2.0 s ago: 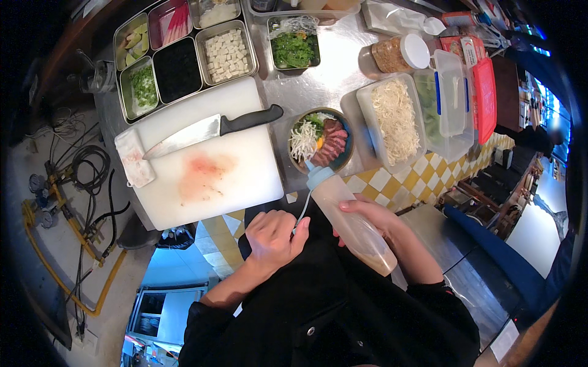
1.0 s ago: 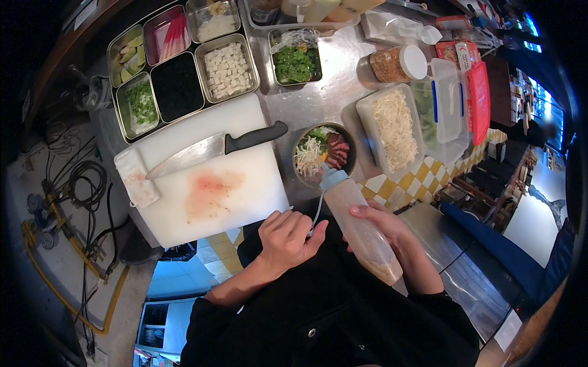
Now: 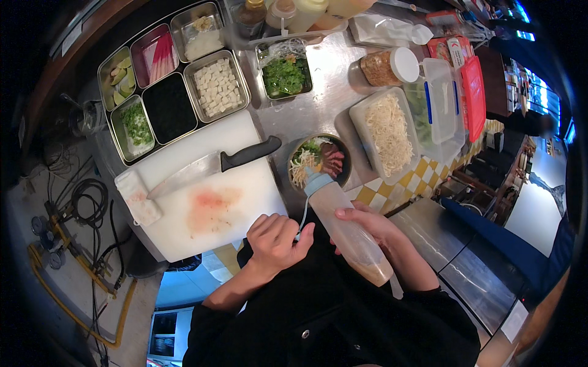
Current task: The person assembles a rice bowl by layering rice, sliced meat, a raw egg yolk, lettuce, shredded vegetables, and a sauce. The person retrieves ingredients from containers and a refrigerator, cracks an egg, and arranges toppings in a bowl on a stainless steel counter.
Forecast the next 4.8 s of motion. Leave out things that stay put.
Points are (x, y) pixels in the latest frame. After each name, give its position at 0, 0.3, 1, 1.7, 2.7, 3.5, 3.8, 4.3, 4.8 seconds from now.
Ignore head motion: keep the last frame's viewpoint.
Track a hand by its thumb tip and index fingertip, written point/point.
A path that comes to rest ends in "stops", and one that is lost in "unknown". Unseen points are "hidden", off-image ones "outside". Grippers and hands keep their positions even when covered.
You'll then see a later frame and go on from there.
squeeze bottle with blue cap: (346, 228) (350, 219) (451, 304) (409, 228) outside outside stops
left hand: (311, 222)/(292, 236) (312, 234)/(297, 242) outside (417, 287)/(422, 258) (141, 280)/(137, 272) (161, 217)/(154, 205) (172, 235)/(161, 223) (155, 298)/(147, 292) (162, 288)/(157, 284)
right hand: (336, 213)/(332, 214) (351, 233)/(336, 209) (457, 328)/(475, 311) (391, 249)/(408, 207) outside (158, 216)/(135, 200) (158, 220)/(138, 199) (160, 213)/(139, 190) unknown

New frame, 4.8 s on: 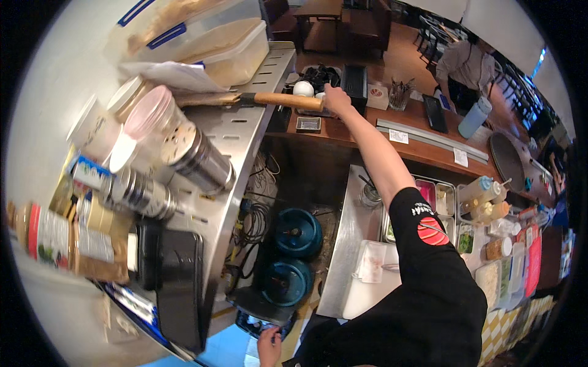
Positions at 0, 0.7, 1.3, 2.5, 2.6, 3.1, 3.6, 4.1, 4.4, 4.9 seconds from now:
small white sauce dish: (321, 96) (310, 132) (518, 184) (512, 174) stops
glass sauce bottle with gold cap: (464, 204) (464, 204) (464, 204) (476, 256) (518, 288) (491, 315) (492, 273) (509, 209) (504, 195) (509, 192)
left hand: (279, 335)/(276, 328) (276, 310)/(278, 303) (447, 210)/(448, 197) (505, 271)/(505, 236) (504, 279)/(503, 245) (508, 309)/(516, 296) (526, 266)/(532, 256) (534, 208)/(539, 199) (526, 213)/(529, 196) (520, 242)/(521, 230)
right hand: (323, 98)/(327, 92) (336, 132)/(333, 136) (519, 189)/(520, 187) (504, 267)/(520, 243) (528, 286)/(533, 270) (499, 313)/(521, 300) (510, 274)/(513, 260) (521, 209)/(526, 200) (516, 193)/(515, 183) (514, 187)/(513, 181)

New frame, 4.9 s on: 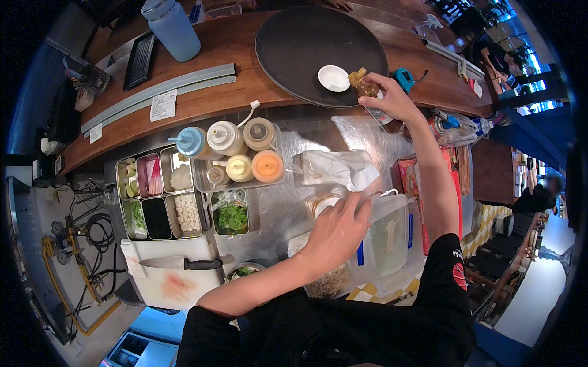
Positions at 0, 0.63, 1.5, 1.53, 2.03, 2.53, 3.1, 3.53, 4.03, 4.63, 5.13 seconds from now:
glass sauce bottle with gold cap: (377, 101) (377, 100) (376, 104) (375, 104) (366, 91) (368, 186) (163, 170) (196, 173) (201, 184) stops
clear jar of fried garlic: (318, 207) (318, 207) (318, 207) (318, 207) (318, 207) (318, 207) (318, 207) (321, 211) (298, 234) (299, 313) (293, 297)
white jar lid: (328, 208) (328, 208) (328, 208) (328, 208) (328, 208) (328, 208) (328, 208) (332, 210) (318, 241) (312, 336) (309, 312)
left hand: (365, 226)/(366, 201) (358, 231)/(357, 210) (356, 233)/(355, 213) (356, 234)/(354, 215) (370, 217)/(367, 189) (385, 214)/(341, 186) (168, 173)/(157, 163) (197, 168)/(186, 158) (248, 261)/(223, 215) (300, 344)/(287, 309) (293, 322)/(272, 291)
right hand: (359, 100)/(360, 87) (356, 99)/(356, 83) (356, 103)/(358, 86) (356, 104)/(357, 87) (353, 90)/(361, 69) (369, 185)/(354, 166) (166, 191)/(174, 152) (308, 218)/(323, 188) (301, 256)/(314, 219) (333, 358)/(288, 334) (330, 330)/(281, 309)

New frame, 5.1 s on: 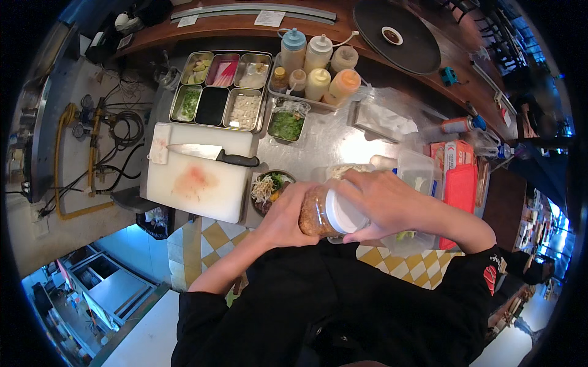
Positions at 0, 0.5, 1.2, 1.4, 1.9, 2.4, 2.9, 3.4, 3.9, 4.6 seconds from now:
clear jar of fried garlic: (321, 212) (297, 214) (299, 207) (293, 204) (292, 199) (284, 195) (250, 189) (221, 207) (220, 215) (243, 218)
white jar lid: (348, 207) (335, 143) (330, 145) stops
small metal spoon: hidden hidden hidden (309, 203) (318, 188) (310, 184) (314, 180) (304, 181) (292, 186) (265, 219)
left hand: (317, 232)/(314, 183) (306, 230)/(279, 189) (303, 217)/(279, 188) (305, 219)/(272, 187) (301, 213)/(269, 179) (289, 211)/(264, 177) (257, 209)/(228, 177) (233, 222)/(204, 193) (232, 228)/(204, 199) (249, 229)/(223, 197)
right hand: (364, 234)/(328, 184) (334, 155)/(336, 125) (326, 212)/(334, 209) (324, 210)/(333, 209) (333, 189)/(342, 194) (332, 177)/(338, 183) (340, 171)/(343, 180) (321, 180)/(323, 186) (302, 192)/(305, 192) (273, 231)/(277, 229)

